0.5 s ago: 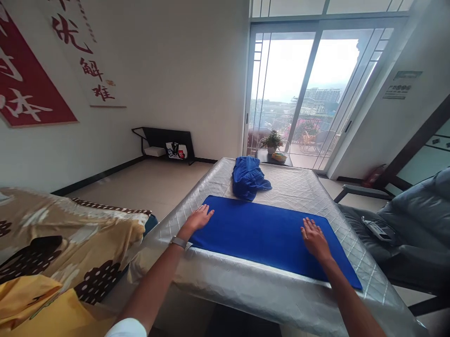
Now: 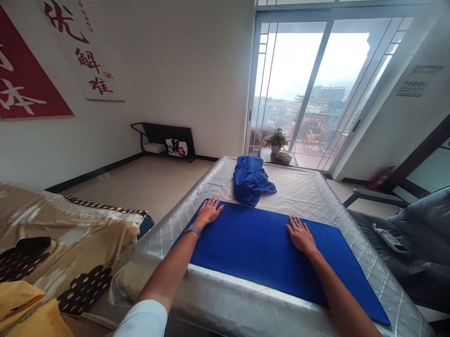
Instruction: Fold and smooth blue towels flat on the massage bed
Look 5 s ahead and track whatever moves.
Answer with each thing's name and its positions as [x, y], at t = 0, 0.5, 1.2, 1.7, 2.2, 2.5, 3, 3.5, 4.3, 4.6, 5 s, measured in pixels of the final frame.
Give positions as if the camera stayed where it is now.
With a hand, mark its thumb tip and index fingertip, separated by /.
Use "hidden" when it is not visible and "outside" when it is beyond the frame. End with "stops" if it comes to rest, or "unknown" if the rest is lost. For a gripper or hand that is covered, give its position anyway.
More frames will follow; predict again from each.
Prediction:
blue towel with white tag: [272, 249] [272, 249] [267, 249] [269, 249] [280, 248] [248, 242] [234, 241] [230, 240] [270, 307] hidden hidden
left hand: [223, 207]/[219, 200] [213, 202]/[207, 195] [394, 329]/[377, 315] [394, 321]/[391, 318] [325, 279]/[322, 275] [222, 253]/[221, 256] [183, 250]/[183, 254] [186, 249]/[184, 251] [183, 210]/[187, 201] [194, 208]/[202, 195] [211, 243]/[214, 225]
right hand: [288, 227]/[290, 218] [336, 232]/[335, 228] [337, 229]/[336, 228] [341, 229]/[339, 231] unknown

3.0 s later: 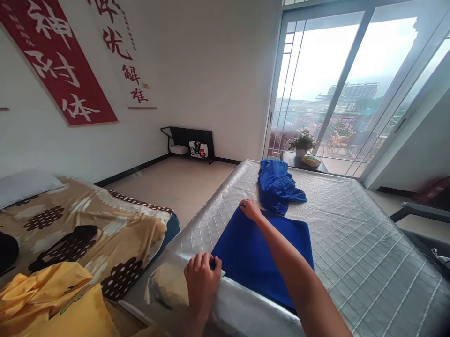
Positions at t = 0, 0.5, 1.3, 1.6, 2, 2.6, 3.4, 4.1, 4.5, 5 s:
blue towel with white tag: [266, 254] [263, 254] outside hidden hidden hidden [333, 304] [345, 323] outside outside
left hand: [214, 258]/[214, 263] [216, 258]/[214, 259] [236, 226]/[237, 214] [268, 233]/[267, 214] [314, 295]/[289, 257] unknown
right hand: [241, 206]/[239, 205] [249, 202]/[248, 202] outside/[442, 221] outside unknown

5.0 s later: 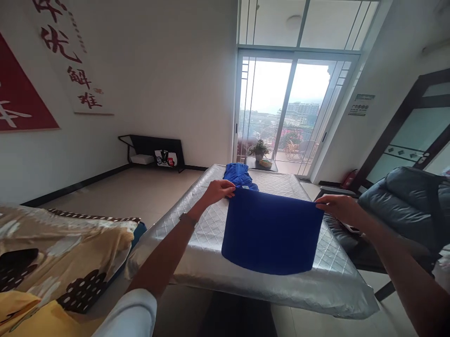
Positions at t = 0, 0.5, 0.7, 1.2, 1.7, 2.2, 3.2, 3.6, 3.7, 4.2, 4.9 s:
blue towel with white tag: [271, 230] [274, 202] [271, 217] [272, 219] [271, 222] stops
left hand: [238, 188]/[235, 187] [243, 201]/[241, 204] [244, 225]/[242, 227] [240, 230]/[241, 231] [238, 235]/[240, 234] [240, 234]/[240, 236] [290, 237]/[287, 229] [261, 232]/[253, 221] [254, 233]/[245, 222] [251, 240]/[240, 227] [285, 232]/[279, 222]
right hand: [315, 204]/[316, 204] [310, 215]/[307, 214] [306, 239]/[301, 238] [309, 248]/[303, 244] [310, 251]/[303, 249] [295, 235]/[294, 229] [291, 240]/[293, 230] [290, 240]/[294, 230] [290, 240]/[294, 231] [291, 236]/[294, 228] [288, 233]/[292, 225]

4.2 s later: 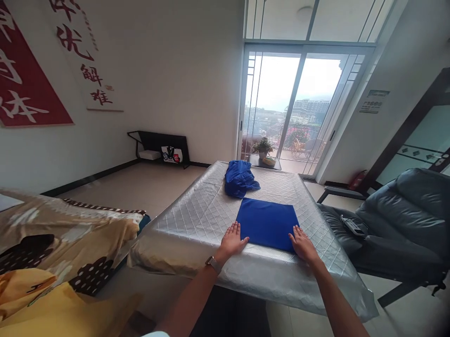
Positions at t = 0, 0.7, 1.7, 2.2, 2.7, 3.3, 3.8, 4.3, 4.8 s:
left hand: [248, 237]/[238, 224] [284, 230]/[278, 220] [250, 221]/[240, 213] [292, 224]/[286, 216] [252, 211]/[242, 205] [252, 212]/[242, 205] [282, 210]/[277, 204] [248, 201]/[243, 196] [238, 196]/[236, 195]
right hand: [289, 235]/[293, 227] [287, 232]/[292, 224] [286, 221]/[291, 215] [287, 223]/[291, 216] [286, 221]/[291, 215] [283, 211]/[288, 206] [283, 212]/[288, 206] unknown

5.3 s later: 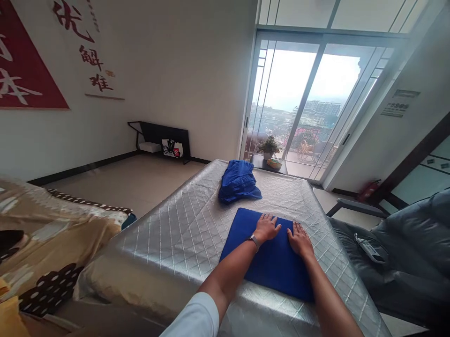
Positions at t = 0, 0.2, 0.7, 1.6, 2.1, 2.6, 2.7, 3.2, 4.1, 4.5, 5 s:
left hand: [282, 226]/[278, 218] [266, 221]/[261, 213] [250, 217]/[244, 208] [256, 216]/[248, 207] [302, 235]/[296, 224] [273, 223]/[264, 213] [263, 220]/[255, 211] [254, 217]/[245, 208] [269, 222]/[262, 211] [291, 241]/[282, 228] [252, 230]/[242, 218]

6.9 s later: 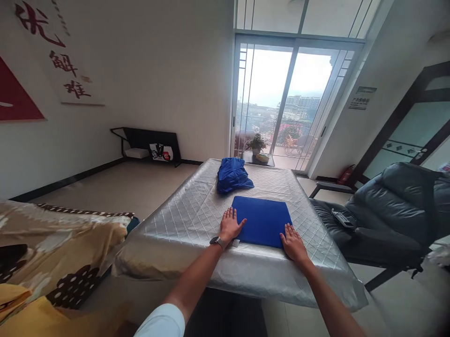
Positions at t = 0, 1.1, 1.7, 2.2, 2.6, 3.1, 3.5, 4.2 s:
left hand: [247, 219]/[235, 210] [244, 232]/[235, 219] [252, 230]/[239, 217] [281, 235]/[274, 223] [246, 231]/[239, 220] [250, 236]/[239, 220] [251, 236]/[239, 220] [285, 228]/[279, 219]

